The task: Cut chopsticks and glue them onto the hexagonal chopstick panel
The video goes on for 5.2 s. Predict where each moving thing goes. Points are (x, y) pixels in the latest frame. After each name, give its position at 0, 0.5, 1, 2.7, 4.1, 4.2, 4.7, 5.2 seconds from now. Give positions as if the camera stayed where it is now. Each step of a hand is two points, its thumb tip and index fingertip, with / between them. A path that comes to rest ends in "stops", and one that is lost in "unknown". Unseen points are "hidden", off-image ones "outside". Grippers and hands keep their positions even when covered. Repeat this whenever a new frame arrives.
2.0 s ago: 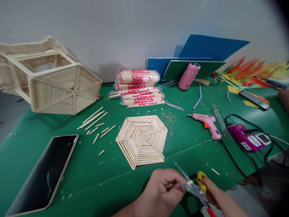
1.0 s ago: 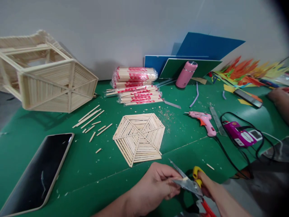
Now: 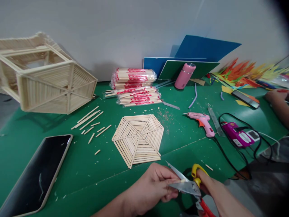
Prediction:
scissors with red and yellow handles: (197, 190) (211, 153) (193, 140) stops
pink hot glue gun: (202, 121) (202, 121) (202, 121) (201, 123) hidden hidden (163, 167) (161, 168)
long cut chopstick piece: (182, 181) (176, 168) (162, 175) (119, 160) (138, 188) (138, 188) (136, 185) (134, 184)
left hand: (185, 187)/(181, 198) (180, 169)/(183, 175) (167, 175)/(165, 160) (122, 157)/(123, 160) (132, 187)/(129, 198) (132, 188)/(130, 198) (131, 184)/(135, 185) (129, 186)/(131, 192)
right hand: (196, 210)/(187, 180) (202, 156)/(204, 149) (187, 164)/(181, 157) (203, 128)/(208, 125) unknown

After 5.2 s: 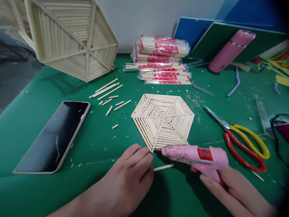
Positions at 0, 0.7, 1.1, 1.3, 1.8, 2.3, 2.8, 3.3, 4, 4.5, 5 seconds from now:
pink hot glue gun: (198, 159) (198, 161) (198, 160) (198, 158) (203, 159) (203, 158) (208, 161) (213, 162) (223, 165) (230, 166) (238, 168)
left hand: (151, 171)/(152, 177) (152, 174)/(152, 177) (152, 174)/(153, 177) (152, 175)/(153, 177) (152, 174)/(154, 176) (151, 174)/(152, 176) (152, 174)/(151, 177) (153, 172)/(153, 175) (154, 170)/(154, 174) (149, 171)/(154, 172) (150, 170)/(154, 171)
right hand: (202, 182)/(193, 156) (202, 183)/(191, 157) (203, 184)/(193, 161) (202, 182)/(192, 158) (206, 183)/(196, 157) (204, 181)/(195, 156) (211, 184)/(203, 161) (216, 187)/(207, 162) (225, 189)/(216, 169) (232, 193)/(223, 177) (240, 194)/(231, 179)

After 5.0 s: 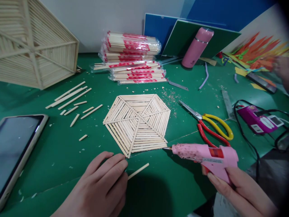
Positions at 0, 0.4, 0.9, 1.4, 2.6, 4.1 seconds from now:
pink hot glue gun: (209, 156) (212, 156) (213, 156) (212, 154) (211, 103) (208, 108)
long cut chopstick piece: (132, 175) (132, 175) (132, 175) (132, 175) (133, 176) (139, 154)
left hand: (123, 181)/(131, 180) (124, 181)/(131, 179) (123, 181)/(131, 181) (123, 180)/(131, 180) (122, 181)/(128, 185) (116, 164)/(126, 158)
right hand: (211, 180)/(204, 167) (215, 182)/(207, 168) (216, 183)/(209, 167) (216, 179)/(208, 163) (212, 111)/(213, 108) (155, 148)/(153, 150)

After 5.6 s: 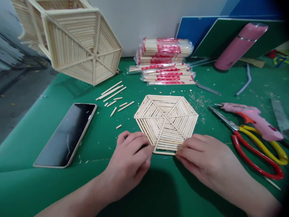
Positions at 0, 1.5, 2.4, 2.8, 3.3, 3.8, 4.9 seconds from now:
long cut chopstick piece: (166, 154) (169, 152) (176, 151) (175, 151) stops
left hand: (149, 153)/(156, 151) (158, 151)/(160, 154) (156, 152)/(161, 154) (155, 151)/(159, 154) (156, 152)/(159, 155) (151, 155)/(157, 150) (150, 149)/(152, 152)
right hand: (180, 154)/(178, 157) (180, 152)/(178, 155) (198, 154)/(196, 154) (196, 152)/(195, 155) stops

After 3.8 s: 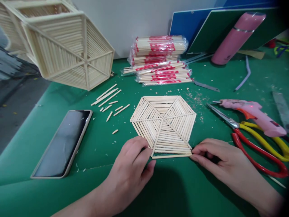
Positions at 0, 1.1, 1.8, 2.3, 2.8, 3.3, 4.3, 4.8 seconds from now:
left hand: (149, 160)/(154, 154) (148, 153)/(151, 156) (149, 157)/(153, 157) (151, 154)/(154, 155) (150, 155)/(155, 155) (149, 156)/(155, 156) (119, 127)/(122, 127) (117, 107)/(114, 113)

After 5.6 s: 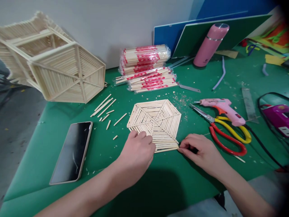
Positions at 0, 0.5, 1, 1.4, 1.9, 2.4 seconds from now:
left hand: (152, 148)/(149, 153) (145, 144)/(146, 147) (152, 157)/(156, 153) (155, 160)/(157, 154) (145, 153)/(148, 153) (148, 154)/(151, 154)

